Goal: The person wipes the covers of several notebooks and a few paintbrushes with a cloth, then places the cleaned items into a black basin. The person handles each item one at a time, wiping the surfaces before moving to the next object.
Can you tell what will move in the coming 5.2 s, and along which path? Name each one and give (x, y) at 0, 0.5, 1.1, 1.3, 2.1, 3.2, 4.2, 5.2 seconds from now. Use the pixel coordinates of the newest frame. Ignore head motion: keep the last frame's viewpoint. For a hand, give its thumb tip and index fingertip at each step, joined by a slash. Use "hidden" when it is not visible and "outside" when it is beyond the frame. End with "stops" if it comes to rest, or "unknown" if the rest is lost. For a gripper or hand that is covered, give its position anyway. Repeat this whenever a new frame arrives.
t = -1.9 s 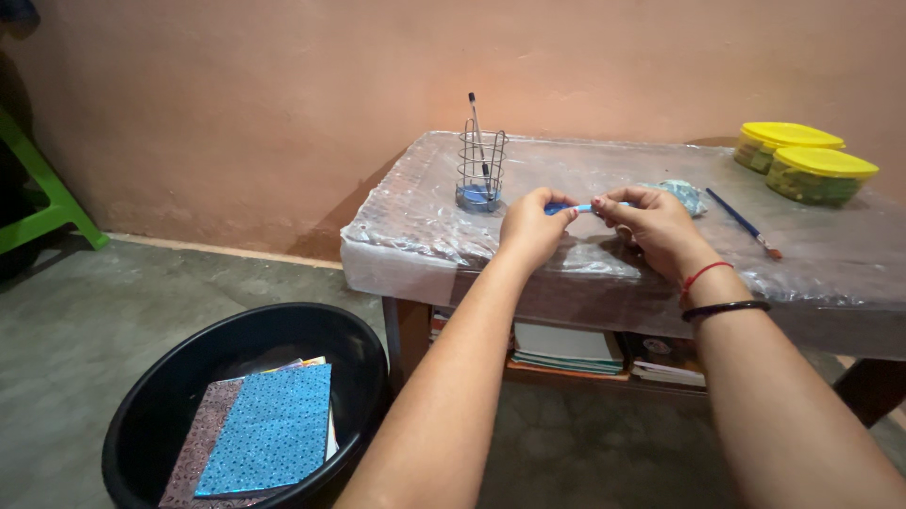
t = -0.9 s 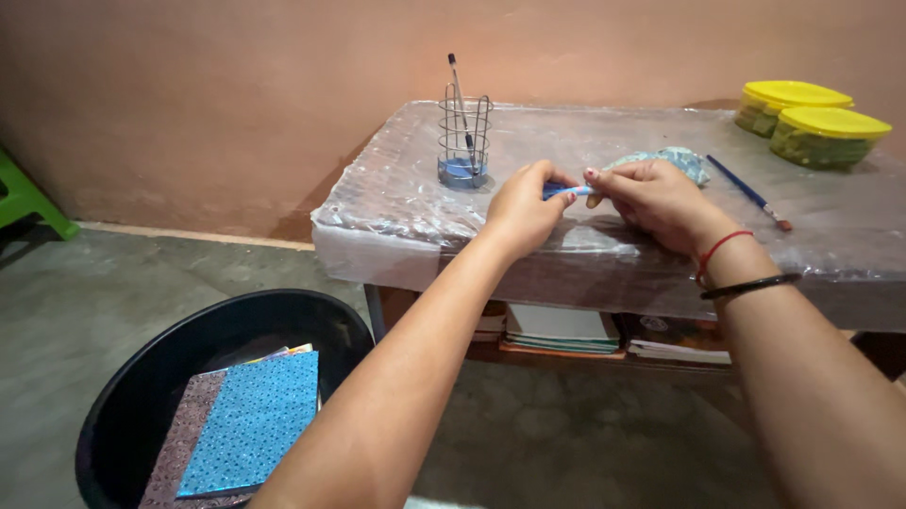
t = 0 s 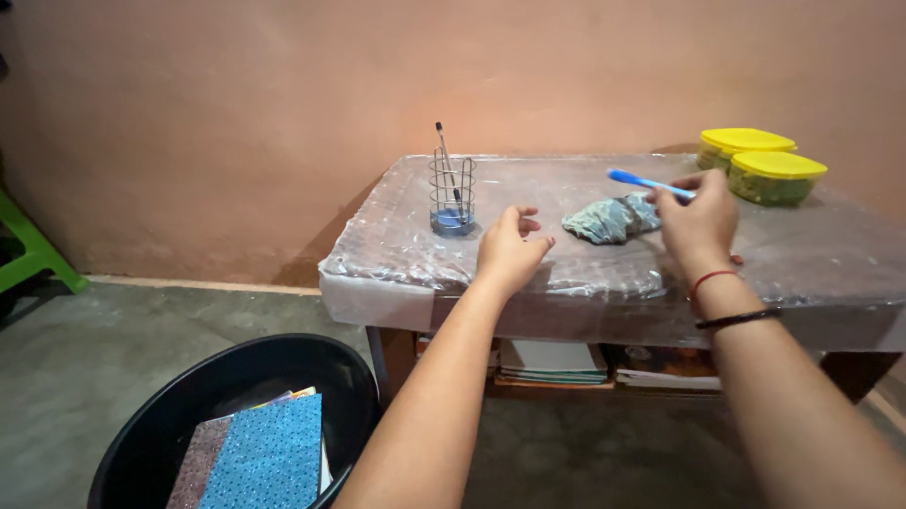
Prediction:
light blue pen with blue cap: (651, 184) (731, 223) (727, 232) stops
blue-grey patterned cloth: (613, 219) (613, 219) (613, 219) (574, 219) (492, 214) (495, 208) (604, 200) (556, 209)
clear pen with black cap: (449, 168) (449, 168) (449, 168) (449, 168) (449, 168) (440, 124) (525, 211) (549, 216)
left hand: (551, 240)/(531, 211) (550, 236)/(538, 216) (545, 232)/(535, 211) (544, 232)/(532, 212) (454, 182)/(447, 162) (446, 82)/(439, 84) (505, 211)/(501, 210) (536, 219)/(538, 229)
right hand: (656, 190)/(677, 190) (750, 232)/(761, 231) (568, 223)/(585, 195) (567, 227)/(574, 217) (527, 226)/(536, 210) (541, 224)/(531, 201) (632, 187)/(610, 185) (594, 196)/(589, 188)

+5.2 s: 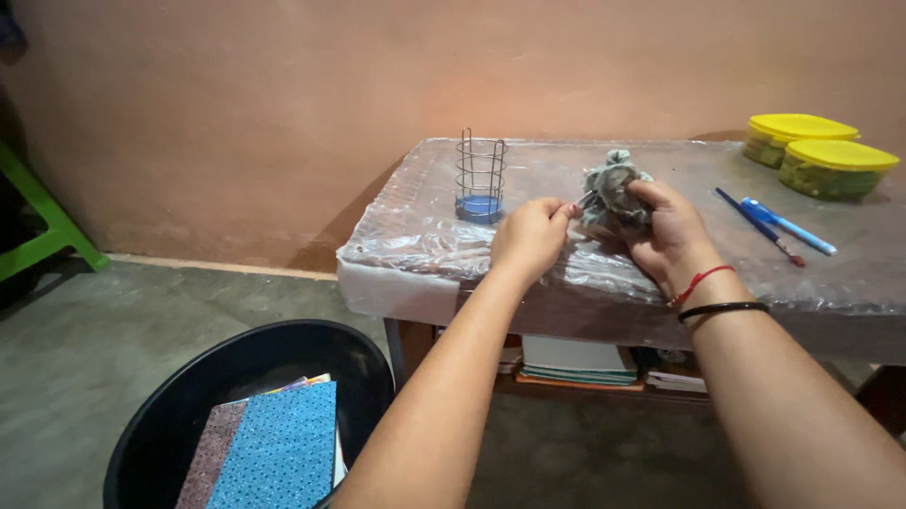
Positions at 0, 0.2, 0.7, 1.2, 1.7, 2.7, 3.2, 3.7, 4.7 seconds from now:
blue-grey patterned cloth: (614, 195) (603, 199) (609, 203) (637, 190) (586, 215) (593, 220) stops
clear pen with black cap: (585, 202) (582, 207) (575, 220) (584, 208) (582, 177) (565, 183) (580, 177) (571, 176) (557, 178)
left hand: (570, 205)/(571, 217) (573, 209)/(568, 226) (579, 220)/(572, 235) (576, 216)/(581, 234) (564, 211)/(566, 215) (572, 174)/(580, 194) (566, 171)/(572, 178) (572, 174)/(585, 179) (551, 165)/(567, 175)
right hand: (634, 182)/(628, 173) (610, 198)/(611, 172) (613, 185)/(607, 188) (655, 159)/(635, 179) (585, 195)/(573, 207) (586, 200)/(578, 205) (595, 193)/(580, 200) (584, 195)/(570, 196) (586, 200)/(575, 212)

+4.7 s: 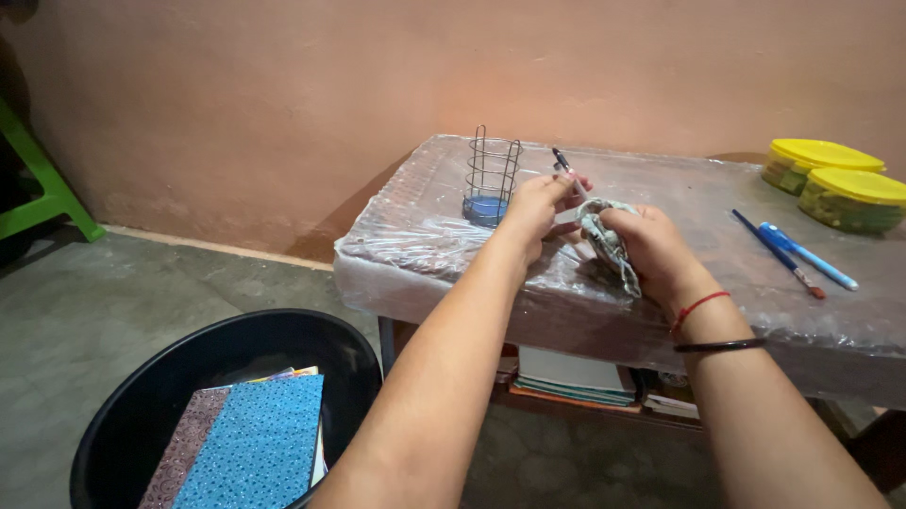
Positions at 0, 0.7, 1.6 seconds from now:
blue-grey patterned cloth: (607, 240) (638, 226) hidden
clear pen with black cap: (579, 188) (576, 166) (613, 191)
left hand: (569, 174)/(584, 186) (577, 173)/(589, 185) (616, 206)/(622, 212)
right hand: (604, 214)/(591, 225) (651, 192)/(639, 199) (628, 193)/(614, 194)

